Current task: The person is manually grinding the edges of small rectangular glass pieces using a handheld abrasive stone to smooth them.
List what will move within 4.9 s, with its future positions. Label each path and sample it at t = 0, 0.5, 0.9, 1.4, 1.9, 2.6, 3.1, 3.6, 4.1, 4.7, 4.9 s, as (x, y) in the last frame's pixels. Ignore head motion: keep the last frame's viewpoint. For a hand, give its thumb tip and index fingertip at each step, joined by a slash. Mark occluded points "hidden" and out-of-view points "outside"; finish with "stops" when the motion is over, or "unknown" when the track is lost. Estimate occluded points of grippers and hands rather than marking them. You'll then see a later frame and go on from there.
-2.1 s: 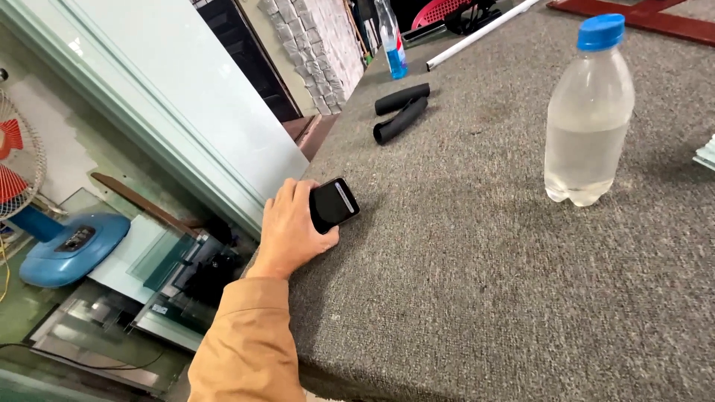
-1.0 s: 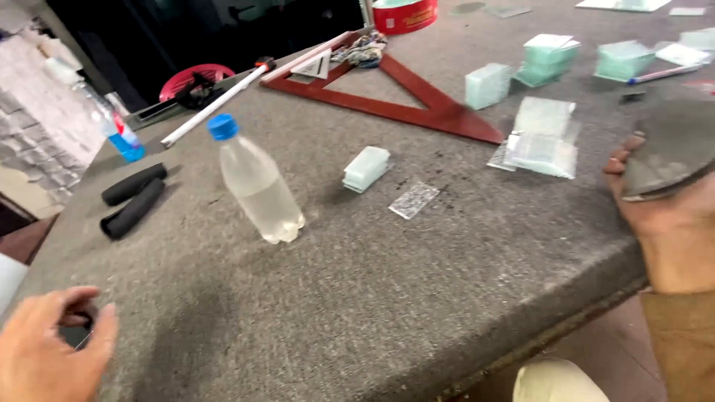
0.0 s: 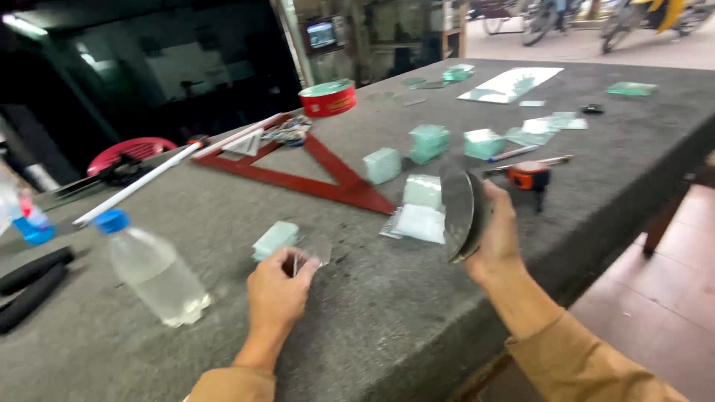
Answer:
dark half-round abrasive stone: (463, 212) (265, 222) (293, 208) (289, 215) (285, 216) (285, 219) (290, 209) (295, 203) (292, 206) stops
small rectangular patterned glass piece: (312, 255) (269, 253) (285, 239) (284, 241) (284, 244) (285, 248) (290, 240) (291, 242) (294, 240) (290, 248) (285, 244)
left hand: (310, 263)/(304, 263) (271, 245)/(280, 236) (274, 245)/(279, 244) (280, 245)/(284, 247) (282, 243)/(281, 251) (281, 249)/(282, 248) (284, 248)/(286, 247) (288, 246)/(290, 245) (288, 248)/(290, 254) (286, 247)/(289, 252) (284, 247)/(284, 251)
right hand: (479, 179)/(458, 183) (259, 215)/(264, 186) (278, 192)/(285, 178) (281, 195)/(288, 177) (274, 200)/(282, 185) (276, 204)/(280, 183) (282, 185)/(288, 168) (287, 178)/(295, 166) (283, 185)/(290, 172) (283, 193)/(290, 175) (285, 188)/(291, 172)

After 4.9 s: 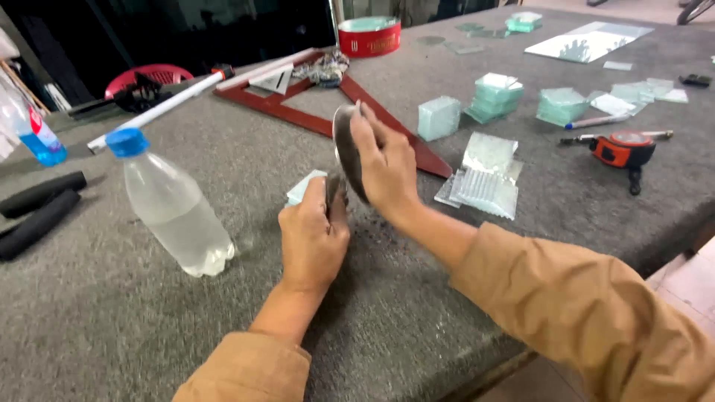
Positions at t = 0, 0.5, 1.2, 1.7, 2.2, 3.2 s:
dark half-round abrasive stone: (351, 151) (379, 136) (362, 151) (337, 172) (343, 163) (347, 163)
small rectangular patterned glass piece: (333, 192) (341, 192) (342, 185) (306, 175) (340, 202) (354, 209)
left hand: (336, 196)/(336, 200) (340, 185)/(348, 181) (340, 185)/(325, 172) (304, 182)/(309, 184) (337, 188)/(342, 189) (340, 199)/(345, 196)
right hand: (354, 120)/(357, 104) (384, 91)/(387, 89) (352, 123)/(358, 100) (328, 177)/(334, 130) (328, 160)/(341, 125) (329, 158)/(345, 127)

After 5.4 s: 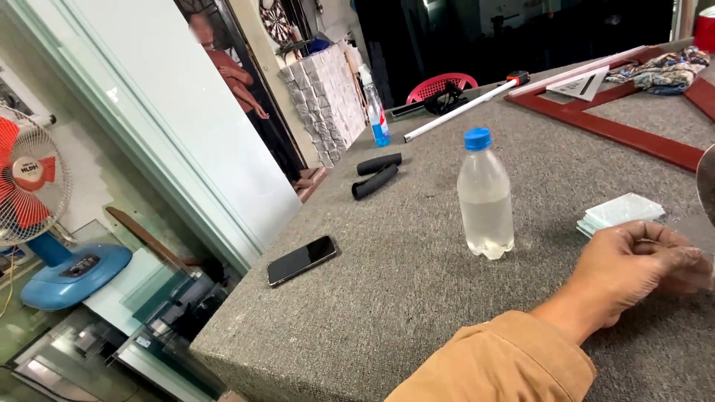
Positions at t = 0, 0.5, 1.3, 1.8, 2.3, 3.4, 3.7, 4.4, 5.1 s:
dark half-round abrasive stone: hidden hidden (714, 207) outside (697, 217) (678, 231) (701, 217) (710, 213) (702, 211)
small rectangular patterned glass piece: (681, 252) (678, 244) (684, 246) (672, 252) (665, 258) (658, 265) (679, 258) (676, 259) (663, 260)
left hand: (698, 254)/(686, 248) (694, 255)/(687, 251) (695, 255)/(683, 258) (685, 254)/(694, 244) (678, 260)/(681, 257) (671, 272)/(673, 263) (687, 271)/(684, 276) (683, 268)/(692, 265) (682, 260)/(673, 266)

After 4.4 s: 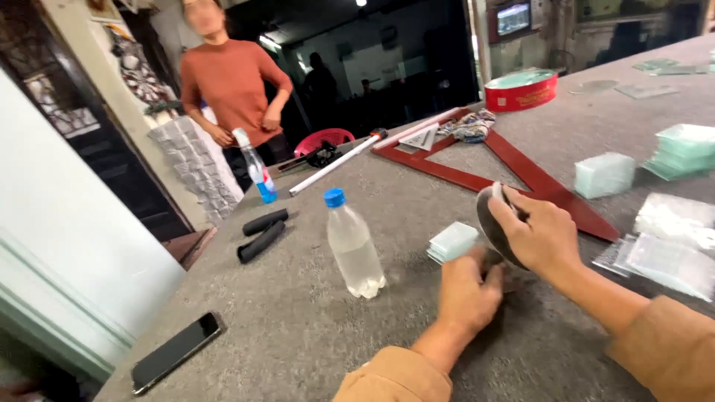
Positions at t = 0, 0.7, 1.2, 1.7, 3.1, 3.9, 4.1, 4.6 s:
dark half-round abrasive stone: (500, 226) (496, 225) (492, 229) (491, 234) (500, 240) (509, 232) (507, 232) (486, 237)
small rectangular patterned glass piece: (492, 262) (487, 265) (487, 267) (485, 267) (471, 243) (468, 250) (467, 248) (458, 249)
left hand: (496, 269)/(502, 265) (496, 262)/(493, 267) (494, 265)/(498, 267) (491, 268)/(494, 265) (459, 241)/(473, 240) (455, 253)/(476, 233) (451, 252)/(472, 237) (448, 253)/(461, 245)
right hand: (496, 201)/(499, 190) (481, 206)/(495, 192) (482, 211)/(490, 195) (480, 223)/(492, 201) (492, 209)/(492, 211) (503, 200)/(491, 214) (501, 204)/(489, 211) (484, 214)/(473, 205)

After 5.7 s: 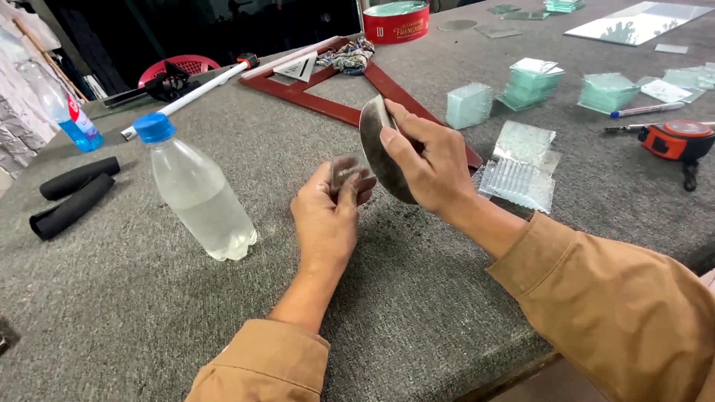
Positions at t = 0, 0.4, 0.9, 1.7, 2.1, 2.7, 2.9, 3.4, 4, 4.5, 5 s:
dark half-round abrasive stone: (385, 151) (371, 168) (372, 165) (372, 159) (369, 155) (380, 149) (369, 155) (380, 158) (373, 154) (380, 155) (422, 117)
small rectangular patterned glass piece: (350, 175) (360, 200) (362, 198) (356, 192) (356, 194) (369, 186) (367, 198) (375, 199) (367, 194) (373, 194) (372, 177)
left hand: (357, 174)/(360, 163) (370, 192)/(377, 193) (373, 195)/(377, 195) (363, 192)/(369, 192) (364, 194)/(370, 197) (373, 187)/(377, 187) (376, 190)/(380, 194) (382, 199)/(385, 203) (374, 195)/(376, 197) (382, 194)/(380, 202) (376, 182)/(383, 165)
right hand: (381, 129)/(380, 101) (366, 149)/(371, 122) (366, 148)/(369, 130) (368, 140)/(370, 123) (366, 139)/(369, 115) (385, 115)/(387, 100) (367, 136)/(373, 107) (384, 127)/(380, 126) (370, 123)/(376, 108) (376, 126)/(383, 111) (428, 81)/(425, 91)

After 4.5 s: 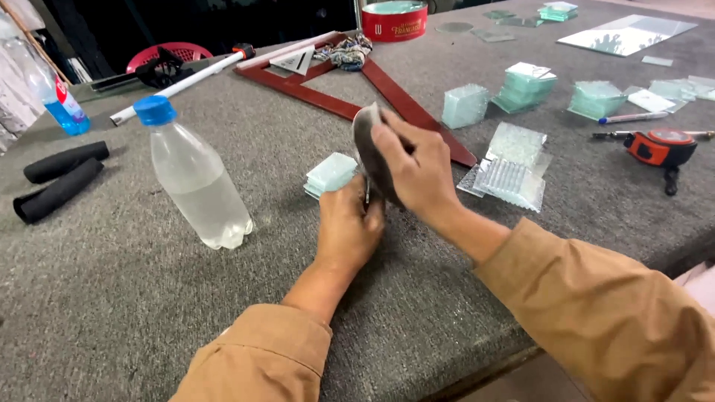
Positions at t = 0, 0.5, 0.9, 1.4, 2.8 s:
dark half-round abrasive stone: (375, 154) (417, 119) (401, 135) (352, 169) (365, 164)
small rectangular patterned glass piece: (366, 192) (367, 176) (356, 169) (331, 169) (352, 195)
left hand: (375, 193)/(373, 200) (370, 180)/(379, 164) (367, 192)/(367, 161) (323, 168)/(333, 160) (339, 183)/(354, 178)
right hand: (374, 125)/(379, 111) (425, 84)/(420, 93) (406, 104)/(402, 88) (346, 177)/(354, 130) (354, 157)/(364, 132)

